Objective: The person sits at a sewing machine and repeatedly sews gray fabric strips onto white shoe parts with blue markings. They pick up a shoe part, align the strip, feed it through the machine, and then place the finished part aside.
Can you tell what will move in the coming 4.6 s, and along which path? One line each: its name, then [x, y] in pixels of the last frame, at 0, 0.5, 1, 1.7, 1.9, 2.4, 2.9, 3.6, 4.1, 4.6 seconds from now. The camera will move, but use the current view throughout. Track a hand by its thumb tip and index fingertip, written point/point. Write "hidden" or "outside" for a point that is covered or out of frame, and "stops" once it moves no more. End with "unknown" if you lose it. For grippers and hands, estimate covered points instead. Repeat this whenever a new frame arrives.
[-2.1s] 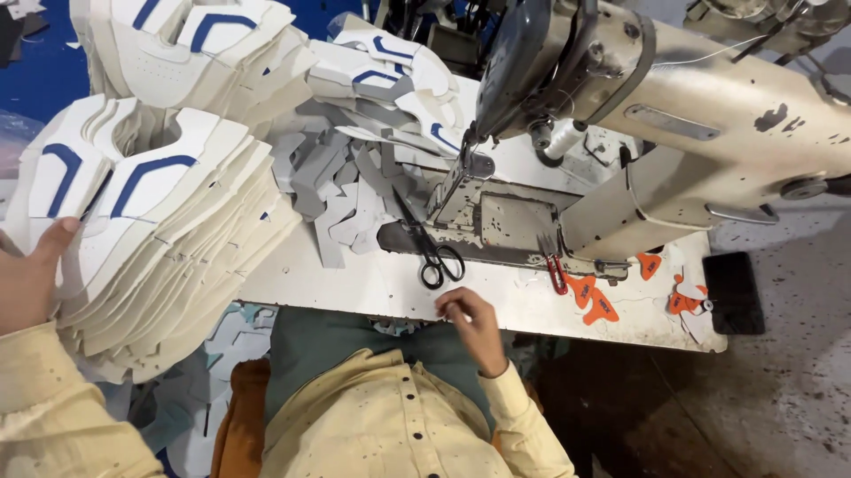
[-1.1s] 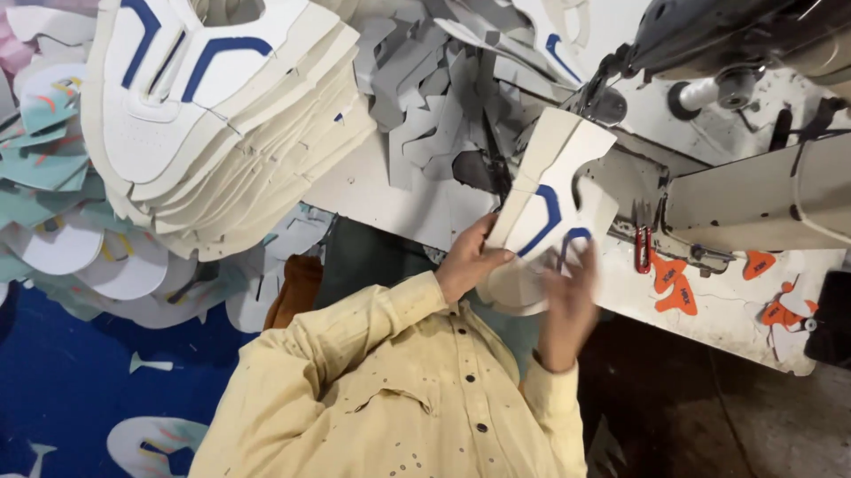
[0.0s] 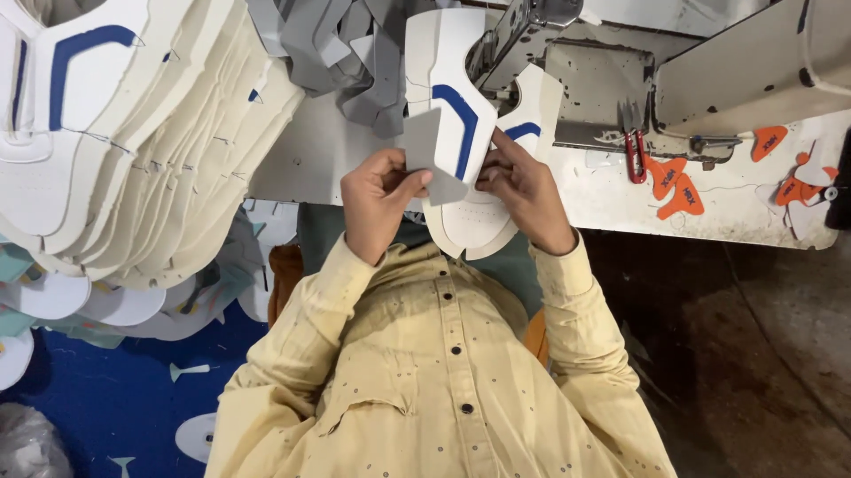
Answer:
white shoe upper with blue markings: [479, 135] [478, 138] [484, 133] [488, 137] [487, 137] [484, 138] [481, 142] [489, 157] [496, 165] [466, 108]
gray fabric strip: [432, 157] [434, 149] [443, 152] [449, 156] [449, 156] [445, 154] [443, 154] [454, 185] [464, 190] [433, 109]
left hand: [427, 174]/[420, 160] [433, 167]/[426, 162] [415, 163]/[402, 139] [441, 180]/[435, 156] [440, 179]/[437, 161] [461, 193]/[441, 156] [461, 191]/[439, 157] [446, 163]/[441, 145] [462, 150]/[457, 149] [475, 35]/[486, 48]
right hand: [490, 173]/[489, 126] [487, 175]/[486, 129] [478, 185]/[491, 130] [480, 195]/[494, 140] [481, 197]/[496, 141] [481, 197]/[495, 141] [480, 197]/[494, 142] [480, 217]/[496, 163] [472, 225]/[497, 197] [433, 146]/[468, 99]

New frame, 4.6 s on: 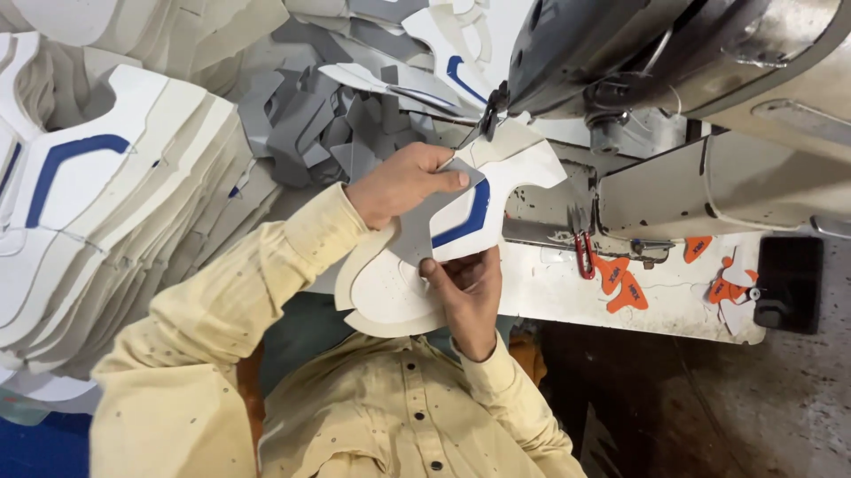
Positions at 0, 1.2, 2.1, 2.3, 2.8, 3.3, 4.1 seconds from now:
white shoe upper with blue markings: [452, 223] [505, 206] [508, 187] [511, 176] [506, 175] [507, 190] [507, 190]
gray fabric strip: [423, 223] [483, 203] [484, 173] [489, 165] [480, 159] [480, 189] [480, 189]
white shoe upper with blue markings and gray strip: [432, 82] [432, 82] [432, 82] [432, 82] [432, 82] outside [306, 40]
black scissors: [416, 186] [416, 186] [416, 186] [416, 186] [416, 186] [425, 223] [447, 200]
left hand: [466, 176]/[473, 185] [484, 155]/[463, 153] [474, 189]/[471, 164] [477, 176]/[475, 151] [457, 158]/[457, 136] [400, 53]/[402, 64] [330, 118]/[335, 115]
right hand: [427, 262]/[458, 223] [502, 238]/[521, 213] [514, 236]/[521, 229] [515, 226]/[524, 219] [553, 230]/[557, 208] [442, 259]/[452, 232] [435, 229]/[446, 229]

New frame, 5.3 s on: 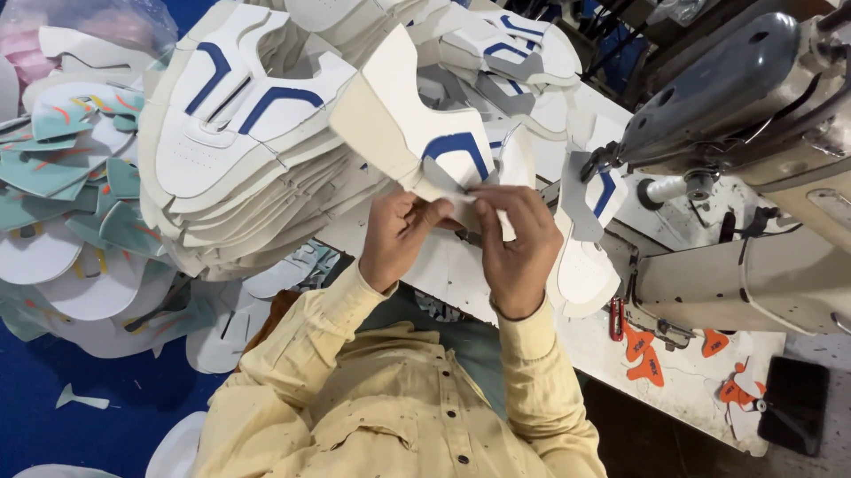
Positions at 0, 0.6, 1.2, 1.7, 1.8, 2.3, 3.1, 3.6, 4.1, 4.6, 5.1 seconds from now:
white shoe upper with blue markings: [588, 219] [588, 219] [588, 219] [579, 232] [580, 230] [583, 224] [584, 220] [587, 219] [560, 206] [555, 196] [550, 192]
gray fabric strip: [576, 199] [576, 199] [576, 199] [568, 210] [569, 206] [572, 202] [576, 196] [579, 195] [573, 182] [574, 171] [574, 156]
white shoe upper with blue markings and gray strip: [445, 143] [447, 153] [518, 72] [515, 89] stops
left hand: [446, 206]/[453, 204] [435, 208]/[444, 202] [541, 93]/[529, 67] [571, 218]/[558, 177] [571, 220]/[560, 180] [571, 227]/[556, 184] [564, 199]/[561, 177] [561, 185]/[560, 169] [555, 201]/[551, 169] [561, 187]/[567, 164] [562, 177]/[563, 154]
right hand: [480, 202]/[482, 193] [458, 240]/[452, 229] [577, 322]/[565, 309] [579, 253]/[586, 230] [577, 254]/[589, 229] [576, 249]/[584, 236] [576, 243]/[583, 250] [579, 233]/[584, 238] [560, 224]/[558, 232] [557, 209]/[548, 220] [537, 296]/[553, 272]

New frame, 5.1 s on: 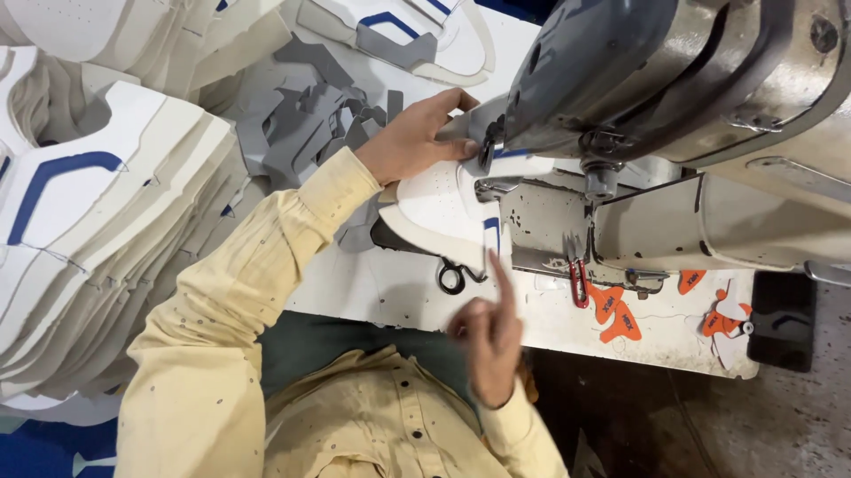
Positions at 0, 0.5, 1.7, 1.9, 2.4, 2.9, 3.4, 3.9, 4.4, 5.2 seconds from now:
white shoe upper with blue markings: [459, 186] [491, 187] [478, 154] [462, 145] [441, 142] [445, 111] [484, 123] [470, 123] stops
gray fabric strip: [476, 133] [482, 114] [440, 117] [432, 131] [436, 159] [436, 135] [469, 142] [448, 168] stops
white shoe upper with blue markings: [43, 199] [43, 199] [43, 199] [43, 199] [43, 199] [43, 199] [43, 199] [10, 152] [344, 326] [479, 269]
left hand: [479, 152]/[478, 117] [473, 144]/[461, 104] [462, 136]/[454, 133] [458, 148]/[449, 155] [455, 174]/[465, 178] [459, 146]/[460, 154] [417, 266]/[409, 223] outside [274, 423]/[253, 341] [387, 157]/[351, 139]
right hand: [481, 297]/[499, 259] [508, 283]/[536, 248] [504, 225]/[527, 187] [530, 212]/[536, 183] [555, 186]/[550, 170] [571, 152]/[582, 142] [548, 143]/[550, 124] [490, 277]/[484, 270] [470, 366]/[441, 324] [471, 323]/[492, 294]

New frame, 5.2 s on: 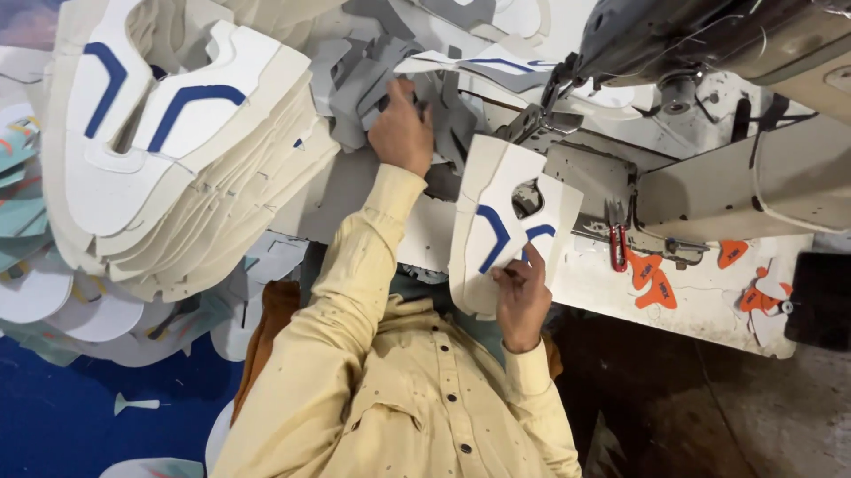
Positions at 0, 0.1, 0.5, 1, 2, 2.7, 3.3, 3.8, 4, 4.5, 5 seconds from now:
white shoe upper with blue markings: [512, 226] [512, 220] [510, 214] [502, 215] [481, 221] [491, 222] [503, 236] [500, 228] [494, 223] [495, 223] [499, 233]
gray fabric strip: hidden hidden hidden [405, 104] [440, 225] [456, 238] [467, 258] [462, 240] [457, 232] [460, 230] [462, 252]
left hand: [436, 107]/[404, 86] [440, 111]/[406, 87] [448, 122]/[416, 94] [405, 127]/[394, 117] [440, 245]/[433, 231] [443, 255]/[437, 228] [455, 260]/[449, 259] [471, 270]/[462, 245] [477, 269]/[469, 240] [480, 267]/[472, 237] [472, 254]/[472, 235]
right hand: [504, 271]/[527, 242] [502, 265]/[527, 237] [508, 254]/[527, 226] [493, 254]/[518, 222] [479, 248]/[487, 214] [480, 267]/[502, 224] [492, 286]/[517, 244] [493, 280]/[520, 237] [498, 273]/[519, 225] [492, 274]/[518, 220] [486, 290]/[514, 237]

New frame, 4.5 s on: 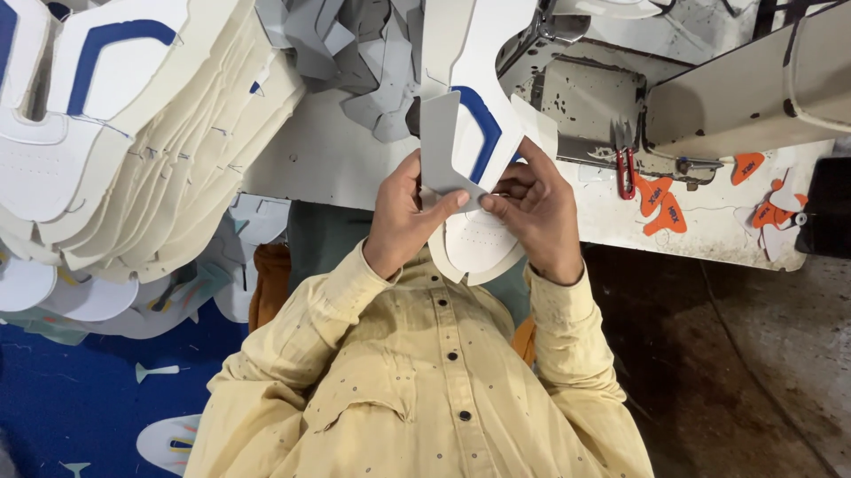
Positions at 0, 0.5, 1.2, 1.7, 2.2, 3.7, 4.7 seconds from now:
white shoe upper with blue markings: [484, 139] [485, 153] [493, 165] [451, 88] [454, 67] [536, 95] [533, 82]
gray fabric strip: [441, 153] [445, 178] [452, 167] [410, 68] [429, 50] [502, 72] [498, 60]
left hand: [466, 194]/[455, 160] [454, 180]/[455, 157] [492, 127]/[473, 131] [481, 37]/[488, 48] [498, 9]/[508, 16] [509, 53]/[487, 36] [506, 92]/[489, 68]
right hand: [482, 200]/[510, 133] [476, 219]/[506, 155] [456, 216]/[490, 182] [403, 118]/[427, 100] [431, 97]/[463, 71] [530, 132]/[542, 71] [524, 130]/[543, 112]

